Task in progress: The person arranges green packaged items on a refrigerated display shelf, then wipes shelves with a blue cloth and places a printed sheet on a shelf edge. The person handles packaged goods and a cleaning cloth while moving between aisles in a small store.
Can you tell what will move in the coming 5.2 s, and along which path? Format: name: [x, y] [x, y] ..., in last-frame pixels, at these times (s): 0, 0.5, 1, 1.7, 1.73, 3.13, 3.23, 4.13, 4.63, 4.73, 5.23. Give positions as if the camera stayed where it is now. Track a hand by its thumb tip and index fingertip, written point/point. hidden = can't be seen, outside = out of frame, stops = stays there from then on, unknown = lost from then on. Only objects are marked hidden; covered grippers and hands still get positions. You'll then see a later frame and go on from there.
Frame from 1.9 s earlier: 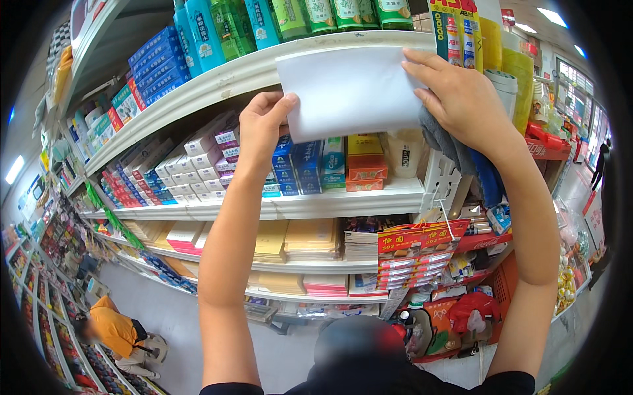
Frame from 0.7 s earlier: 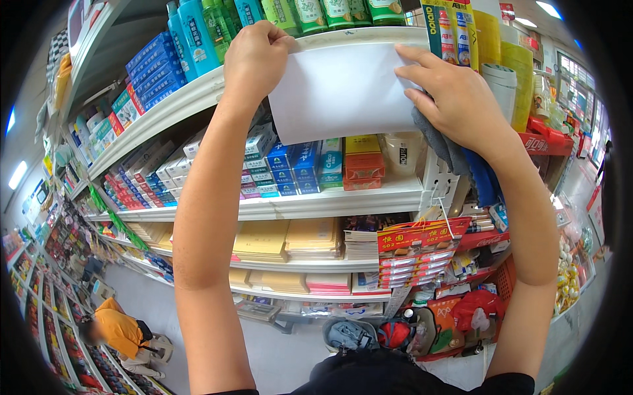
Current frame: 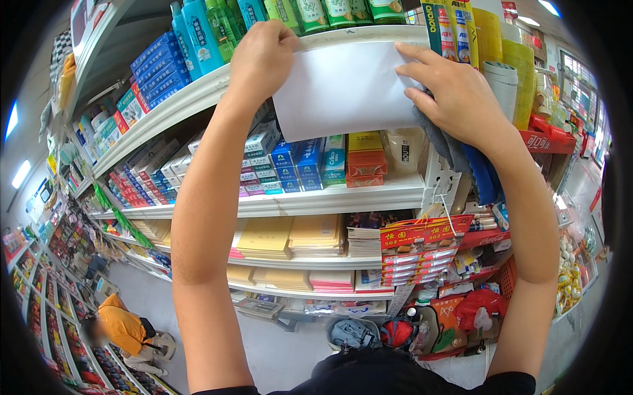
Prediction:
left hand: [286, 38]/[284, 36] [292, 44]/[283, 41] [294, 43]/[287, 42] [295, 41]/[289, 39] [294, 41]/[289, 38] [298, 42]/[288, 42] [297, 42]/[288, 43] [302, 45]/[296, 50] [303, 43]/[295, 50] [304, 45]/[297, 52] [304, 48]/[299, 54]
right hand: [415, 88]/[411, 74] [414, 91]/[410, 75] [413, 93]/[409, 77] [414, 92]/[410, 78] [414, 92]/[410, 78] [413, 96]/[410, 81] [412, 96]/[409, 80] [411, 98]/[411, 82] stops

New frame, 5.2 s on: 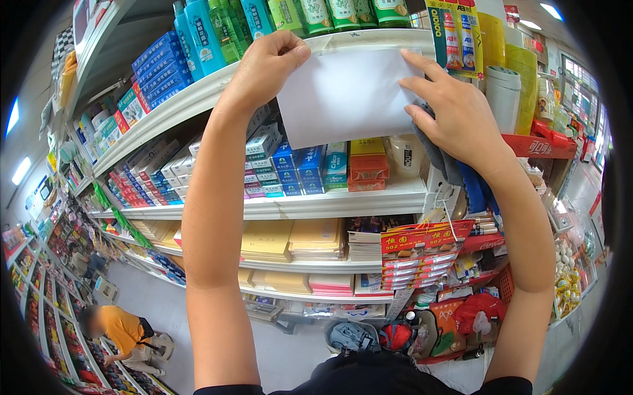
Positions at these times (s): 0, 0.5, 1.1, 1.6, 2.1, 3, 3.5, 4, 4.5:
white printed paper sheet: [349, 97] [348, 124] [357, 126] [357, 124] [353, 127] stops
blue and gray cleaning cloth: [456, 166] [450, 170] [454, 159] [442, 114] [438, 163] [437, 173] stops
left hand: [308, 50]/[303, 55] [305, 46]/[298, 53] [311, 46]/[297, 40] [306, 49]/[296, 43] [316, 42]/[301, 40] [312, 42]/[296, 34] [312, 43]/[296, 37] [310, 45]/[301, 48] [312, 43]/[302, 46]
right hand: [417, 106]/[413, 87] [420, 118]/[417, 99] [436, 99]/[435, 85] [443, 104]/[451, 104] [440, 157]/[449, 160] [442, 168]/[450, 170] stops

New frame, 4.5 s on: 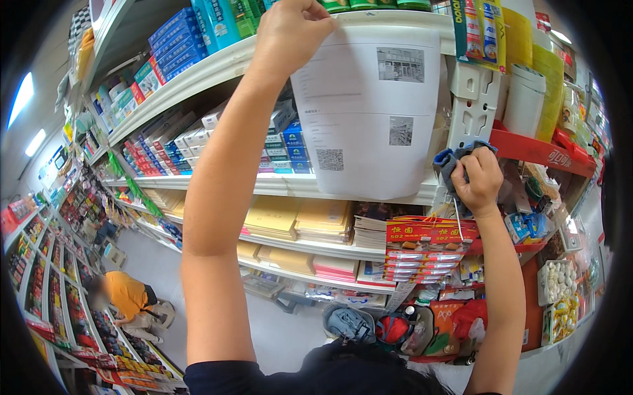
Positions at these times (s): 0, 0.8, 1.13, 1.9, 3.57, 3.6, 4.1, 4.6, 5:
left hand: [327, 22]/[318, 24] [311, 24]/[303, 24] [309, 24]/[300, 27] [324, 26]/[311, 30] [314, 44]/[303, 19] [315, 44]/[304, 20] [312, 27]/[295, 20] [311, 26]/[300, 28] [320, 31]/[304, 31]

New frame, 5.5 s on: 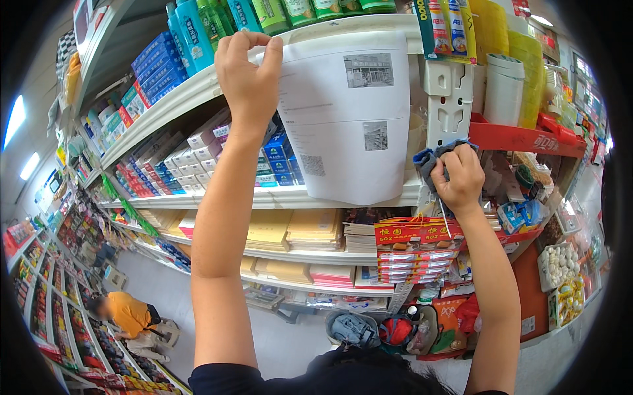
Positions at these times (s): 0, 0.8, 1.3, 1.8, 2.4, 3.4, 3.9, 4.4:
white printed paper sheet: [344, 119] [344, 120] [344, 121] [338, 122] [317, 116] stops
blue and gray cleaning cloth: [430, 165] [433, 166] [434, 166] [436, 140] [348, 17] [238, 57] [233, 59] [188, 80]
right hand: [440, 160]/[447, 163] [441, 161]/[448, 163] [442, 161]/[449, 162] [433, 141]/[440, 135] [331, 22]/[337, 16] [210, 71]/[209, 62] [211, 71]/[208, 61] [184, 92]/[178, 84]

